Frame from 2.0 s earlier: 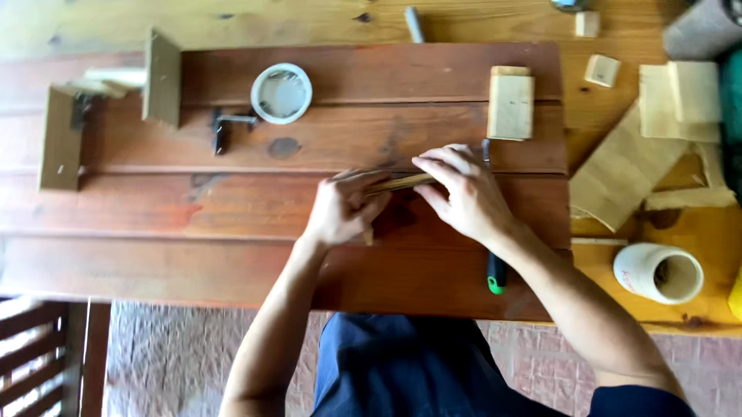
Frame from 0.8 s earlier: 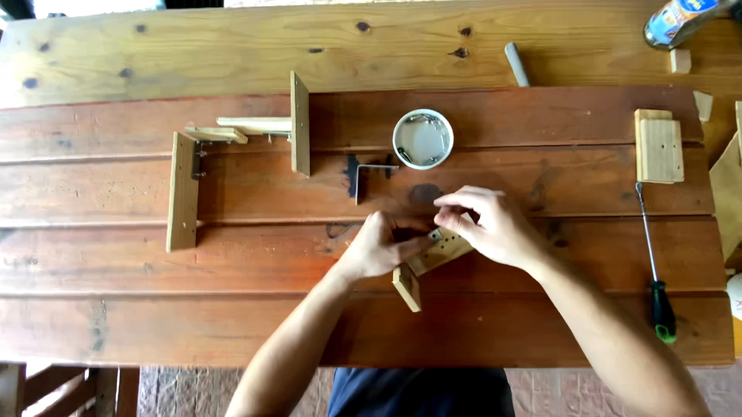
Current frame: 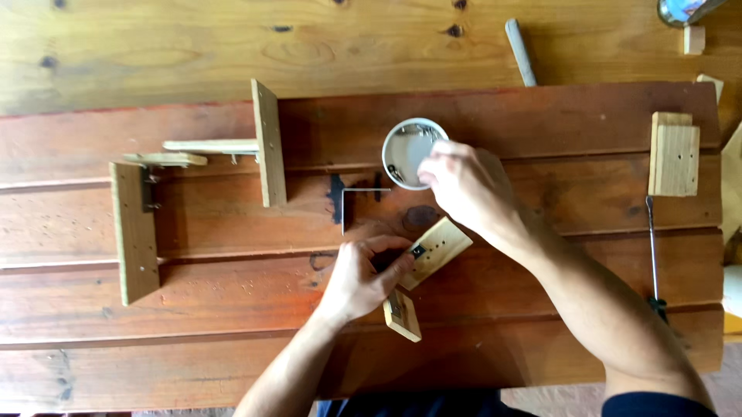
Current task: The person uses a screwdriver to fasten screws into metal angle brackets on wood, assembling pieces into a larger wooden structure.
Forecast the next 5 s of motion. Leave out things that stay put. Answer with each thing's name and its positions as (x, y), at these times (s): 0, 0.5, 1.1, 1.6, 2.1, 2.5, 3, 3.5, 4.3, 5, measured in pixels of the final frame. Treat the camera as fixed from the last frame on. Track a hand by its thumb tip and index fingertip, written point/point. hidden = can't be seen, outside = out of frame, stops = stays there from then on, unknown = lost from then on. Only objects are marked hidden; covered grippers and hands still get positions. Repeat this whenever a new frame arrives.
small L-shaped wooden assembly with bracket: (420, 266) (417, 271) (415, 275) (413, 279) (414, 281) (423, 282) (506, 288) (625, 251) (565, 247) (562, 245)
screwdriver with black and green handle: (655, 276) (655, 276) (655, 276) (655, 276) (655, 276) (655, 276) (655, 276) (643, 286) (608, 325) (601, 332)
small metal screw: hidden hidden hidden (419, 262) (411, 261) (425, 266) (509, 270) (532, 260) (568, 245) (566, 249)
left hand: (412, 260)/(413, 249) (407, 258)/(411, 246) (405, 259)/(406, 246) (415, 265)/(415, 252) (410, 266)/(414, 252) (418, 272)/(422, 261) (498, 271)/(505, 265) (611, 263)/(616, 246) (566, 252)/(561, 234) (561, 250)/(558, 235)
right hand: (429, 182)/(427, 186) (435, 160)/(436, 168) (452, 211)/(456, 228) (431, 268)/(421, 264) (421, 263)/(418, 261) (429, 295)/(443, 285) (651, 329)/(665, 325) (664, 336)/(699, 316) (649, 367)/(644, 348) (631, 370)/(634, 354)

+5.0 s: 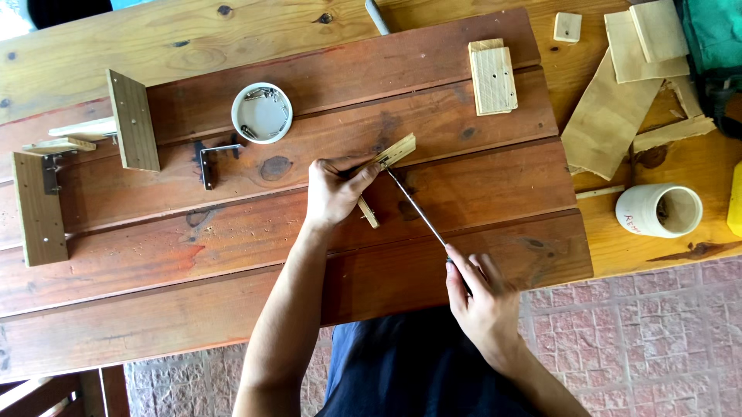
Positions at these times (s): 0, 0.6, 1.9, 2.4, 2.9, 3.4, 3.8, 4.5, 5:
right hand: (450, 263)/(447, 246) (449, 263)/(445, 245) (443, 265)/(442, 245) (436, 268)/(438, 245) (441, 262)/(438, 242) (445, 261)/(440, 240) (442, 260)/(429, 243) (440, 262)/(440, 239) (453, 265)/(444, 246)

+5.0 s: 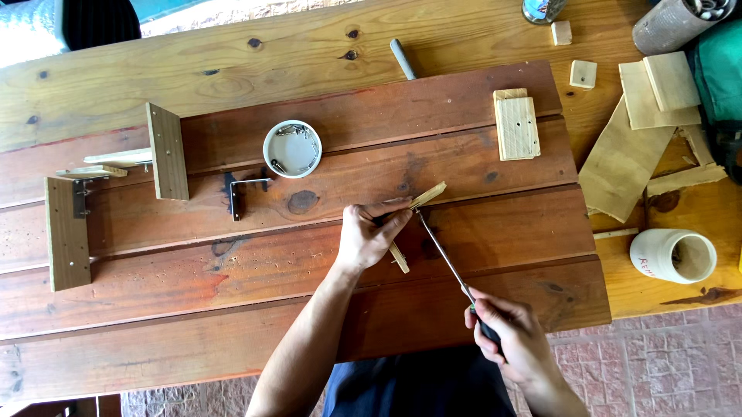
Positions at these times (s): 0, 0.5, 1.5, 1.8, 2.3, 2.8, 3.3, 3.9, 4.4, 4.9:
small L-shaped wooden assembly with bracket: (413, 206) (413, 205) (494, 238) (473, 238) (440, 257) (333, 287) (193, 351) (73, 366) (25, 325) (42, 306)
screwdriver with black and green handle: (460, 281) (454, 286) (560, 249) stops
left hand: (409, 214)/(411, 203) (409, 212)/(409, 199) (489, 243)/(500, 235) (477, 250)/(472, 229) (448, 304)/(423, 269) (314, 327)/(307, 309) (140, 393)/(129, 383) (83, 387)/(28, 384) (30, 340)/(1, 339) (30, 319)/(15, 312)
right hand: (477, 308)/(466, 286) (473, 306)/(450, 289) (554, 267)/(571, 251) (508, 248)/(519, 222) (475, 254)/(471, 243) (358, 300)/(357, 289) (207, 374)/(213, 356) (75, 385)/(72, 384) (26, 352)/(25, 346) (58, 328)/(24, 326)

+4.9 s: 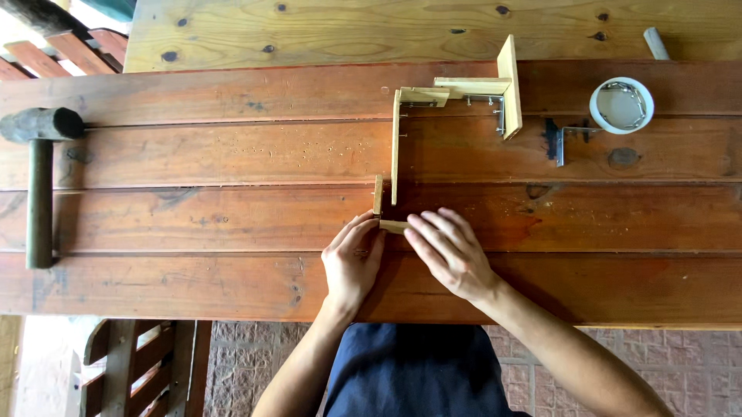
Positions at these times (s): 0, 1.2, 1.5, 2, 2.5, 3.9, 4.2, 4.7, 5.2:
small L-shaped wooden assembly with bracket: (384, 220) (399, 219) (401, 219) stops
metal angle bracket: (565, 131) (565, 131) (565, 131) (565, 131) (565, 131) (565, 131) (559, 133) (710, 167) outside
left hand: (385, 229)/(380, 219) (389, 233)/(382, 201) (391, 232)/(384, 200) (386, 239)/(377, 211) (447, 277)/(445, 257) (584, 193)/(574, 177) (565, 178)/(558, 162) (673, 194)/(674, 192) (737, 183)/outside
right hand: (415, 242)/(403, 232) (438, 225)/(436, 210) (441, 227)/(438, 211) (444, 236)/(458, 205) (506, 247)/(534, 225) (627, 179)/(621, 156) (592, 154)/(588, 133) (731, 192)/(726, 189) outside

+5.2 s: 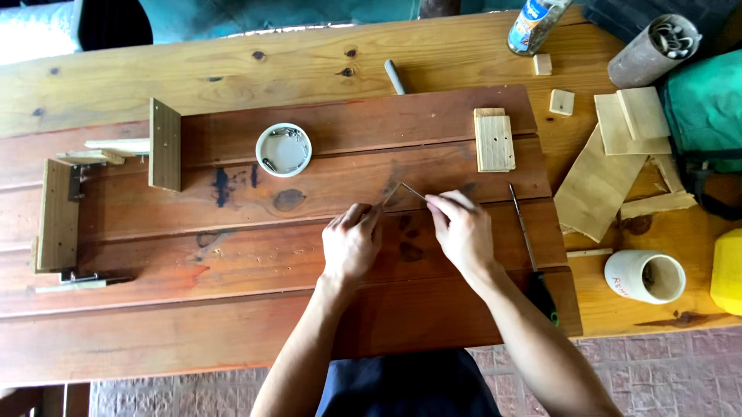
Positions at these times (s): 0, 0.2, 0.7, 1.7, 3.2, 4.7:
metal angle bracket: (400, 184) (400, 182) (411, 178) hidden (403, 181) (427, 240)
small drilled wooden board: (495, 142) (495, 142) (495, 142) (501, 151) (408, 254) (408, 254)
left hand: (376, 219)/(382, 211) (375, 211)/(381, 204) (406, 195)/(406, 178) (480, 158)/(486, 120) (400, 211)/(390, 194) (399, 249)/(399, 239)
right hand: (430, 205)/(423, 202) (430, 201)/(425, 198) (459, 221)/(457, 212) (527, 175)/(529, 163) (444, 248)/(440, 233) (433, 241)/(431, 230)

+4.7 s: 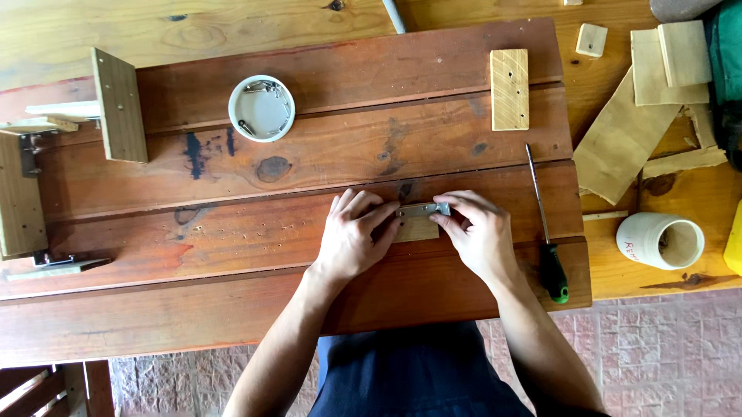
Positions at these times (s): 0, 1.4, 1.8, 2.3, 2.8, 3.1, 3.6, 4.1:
left hand: (398, 220)/(397, 208) (393, 216)/(394, 208) (383, 216)/(385, 204) (329, 244)/(326, 227) (216, 224)/(202, 204) (252, 235)/(228, 208) (247, 245)/(230, 217) (277, 253)/(266, 228)
right hand: (436, 211)/(434, 198) (432, 213)/(434, 192) (437, 222)/(444, 190) (400, 258)/(399, 239) (255, 152)/(252, 142) (259, 124)/(244, 116) (249, 124)/(246, 123) (406, 214)/(449, 176)

